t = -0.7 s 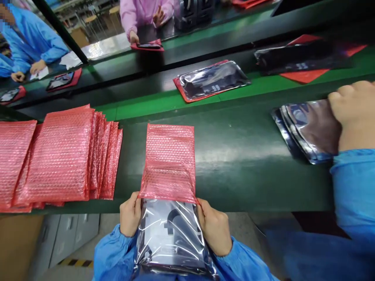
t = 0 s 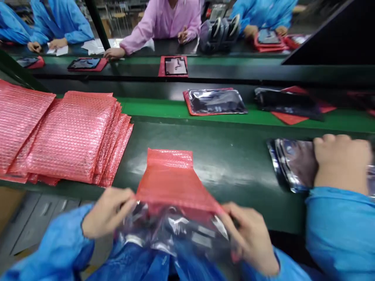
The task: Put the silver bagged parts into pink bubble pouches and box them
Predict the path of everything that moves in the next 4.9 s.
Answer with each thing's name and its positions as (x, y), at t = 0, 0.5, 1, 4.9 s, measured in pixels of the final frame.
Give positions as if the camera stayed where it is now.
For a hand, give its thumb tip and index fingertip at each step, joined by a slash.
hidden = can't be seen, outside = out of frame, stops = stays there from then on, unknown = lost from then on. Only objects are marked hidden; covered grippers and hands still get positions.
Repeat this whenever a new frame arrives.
pink bubble pouch: (173, 183) (168, 143) (210, 117) (76, 140)
silver bagged part: (176, 228) (204, 87) hidden hidden
pink bubble pouch: (188, 103) hidden hidden (169, 131)
silver bagged part: (217, 101) hidden hidden (215, 194)
left hand: (135, 203)/(128, 216) (130, 104)/(125, 121) (164, 64)/(159, 74) (159, 158)/(167, 151)
right hand: (214, 211)/(216, 224) (234, 117)/(243, 135) (250, 71)/(253, 80) (288, 149)/(297, 134)

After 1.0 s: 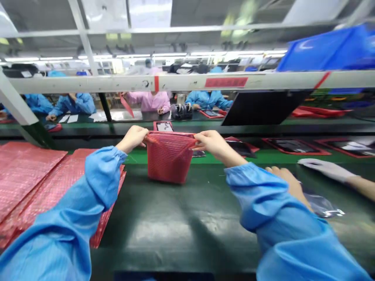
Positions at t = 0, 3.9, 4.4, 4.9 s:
pink bubble pouch: (169, 157) (84, 181) stops
pink bubble pouch: hidden (154, 174) (151, 174) (145, 167)
silver bagged part: hidden (217, 244) (203, 224) (189, 237)
left hand: (150, 132)/(148, 137) (150, 199)/(157, 191) (157, 201)/(156, 207) (149, 186)/(146, 181)
right hand: (193, 135)/(194, 140) (244, 180)/(247, 169) (199, 241)/(197, 233) unknown

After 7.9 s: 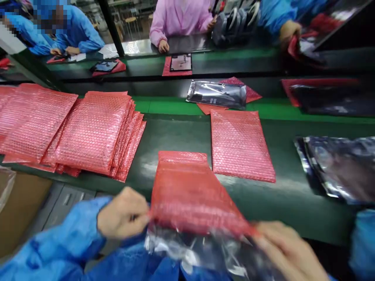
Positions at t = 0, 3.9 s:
pink bubble pouch: (190, 195) (99, 133)
left hand: (154, 212)/(139, 227) (180, 142)/(186, 144)
right hand: (245, 225)/(253, 249) (186, 135)/(189, 138)

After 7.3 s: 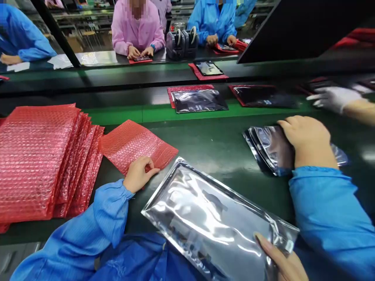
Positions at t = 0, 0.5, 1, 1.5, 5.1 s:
pink bubble pouch: (136, 147) (139, 152) (149, 149) (149, 144) (84, 100)
silver bagged part: (217, 222) (198, 223) (199, 220) (205, 208) outside
left hand: (158, 168)/(151, 172) (163, 180)/(159, 183) (153, 178)/(167, 173) (143, 180)/(137, 186) unknown
right hand: (259, 236)/(252, 239) (241, 239)/(246, 229) (234, 215)/(222, 205) (241, 208)/(227, 202) unknown

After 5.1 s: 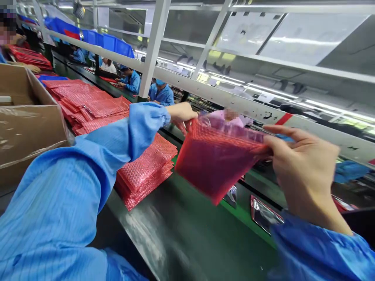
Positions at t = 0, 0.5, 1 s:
pink bubble pouch: (214, 162) (136, 145) (145, 146)
silver bagged part: (229, 133) (122, 163) (125, 159)
silver bagged part: (278, 214) (278, 214) (214, 173)
left hand: (179, 97)/(181, 119) (115, 143)/(111, 148) (195, 217)/(198, 214)
right hand: (263, 139)/(256, 130) (143, 179)/(137, 171) (224, 189)/(228, 191)

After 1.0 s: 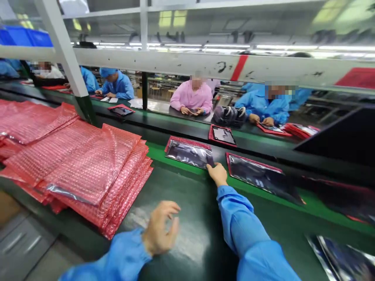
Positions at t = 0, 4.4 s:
pink bubble pouch: (186, 142) (182, 190)
silver bagged part: (190, 154) outside
left hand: (180, 216)/(183, 212) (177, 224)/(185, 226)
right hand: (205, 164)/(210, 164) outside

